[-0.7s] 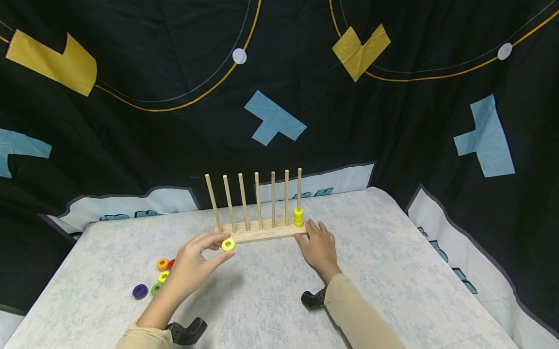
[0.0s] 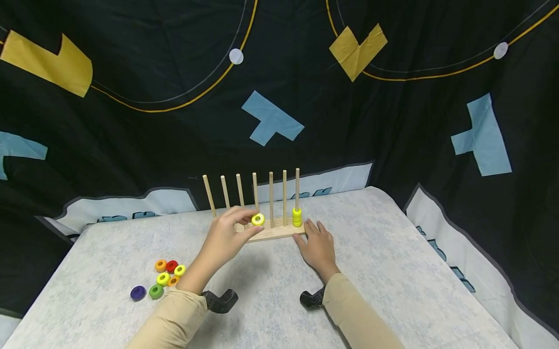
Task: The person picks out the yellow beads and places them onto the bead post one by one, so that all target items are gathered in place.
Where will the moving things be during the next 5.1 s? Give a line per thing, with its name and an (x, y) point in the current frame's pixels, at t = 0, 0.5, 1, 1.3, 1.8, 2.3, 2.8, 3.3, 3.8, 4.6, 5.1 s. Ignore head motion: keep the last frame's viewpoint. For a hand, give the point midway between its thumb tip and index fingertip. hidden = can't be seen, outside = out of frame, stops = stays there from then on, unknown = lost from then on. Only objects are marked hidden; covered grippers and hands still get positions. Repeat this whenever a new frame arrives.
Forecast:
yellow bead: (258, 220) (278, 195) (292, 173) (295, 168) (297, 168) (297, 167) (299, 169) (299, 171) (299, 171) (296, 208) (296, 208)
left hand: (255, 221) (274, 196) (288, 174) (291, 169) (292, 168) (293, 166) (293, 169) (293, 172) (293, 171) (292, 169) (287, 194)

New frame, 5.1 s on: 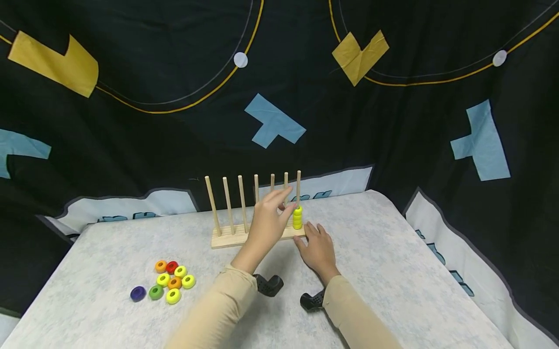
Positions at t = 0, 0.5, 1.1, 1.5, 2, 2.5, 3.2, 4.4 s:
yellow bead: (173, 296) (173, 296) (173, 296) (173, 296) (173, 295) (177, 295) (184, 295) (241, 253)
left hand: (289, 195) (268, 249) (203, 276) (178, 290) (175, 293) (176, 293) (183, 293) (240, 253)

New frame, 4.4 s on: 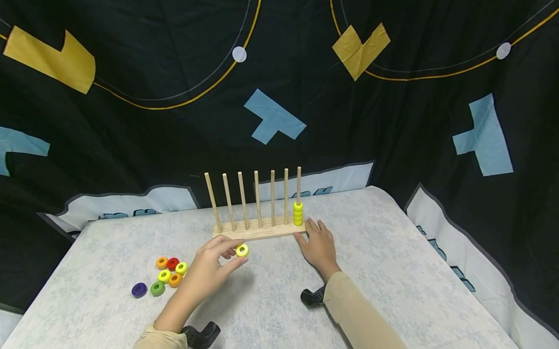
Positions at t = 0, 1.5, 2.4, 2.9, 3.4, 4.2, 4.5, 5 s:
yellow bead: (242, 250) (295, 174) (298, 167) (300, 170) (300, 171) (298, 201) stops
left hand: (240, 250) (291, 175) (293, 166) (295, 171) (294, 172) (287, 177) (280, 201) (249, 247)

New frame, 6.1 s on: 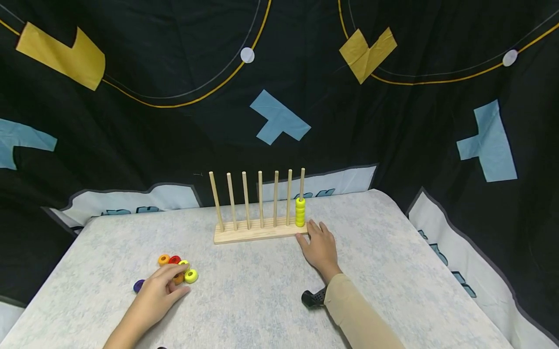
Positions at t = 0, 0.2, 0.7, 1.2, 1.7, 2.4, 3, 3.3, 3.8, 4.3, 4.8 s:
yellow bead: (190, 276) (190, 276) (193, 277) (198, 279) (226, 277) (263, 238) (293, 196) (299, 179) (305, 168) stops
left hand: (185, 274) (187, 272) (191, 274) (198, 278) (226, 276) (262, 238) (291, 196) (297, 179) (301, 167) (300, 169) (299, 173)

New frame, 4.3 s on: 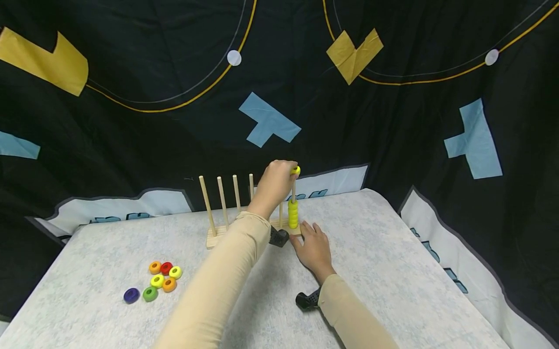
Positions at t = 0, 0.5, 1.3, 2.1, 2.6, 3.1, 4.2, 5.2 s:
yellow bead: (296, 171) (296, 173) (296, 173) (293, 199) stops
yellow bead: (175, 272) (175, 272) (175, 272) (175, 272) (175, 272) (175, 272) (179, 271) (194, 270)
left hand: (291, 171) (290, 175) (290, 174) (287, 195) (248, 241) (182, 260) (177, 268) (193, 267)

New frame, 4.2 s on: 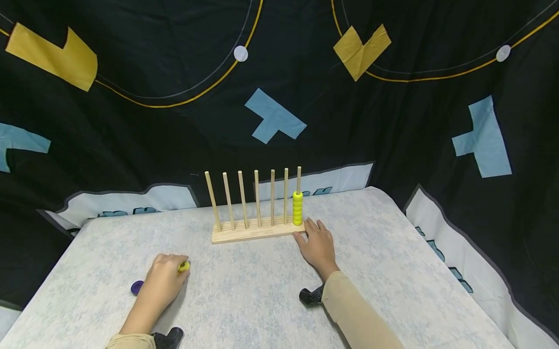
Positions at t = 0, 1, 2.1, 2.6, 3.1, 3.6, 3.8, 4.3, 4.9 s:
yellow bead: (184, 266) (199, 264) (281, 200) (297, 172) (300, 166) (301, 165) (300, 167) (301, 171) (300, 171)
left hand: (183, 263) (199, 262) (277, 201) (293, 172) (294, 167) (295, 166) (295, 167) (295, 171) (295, 171)

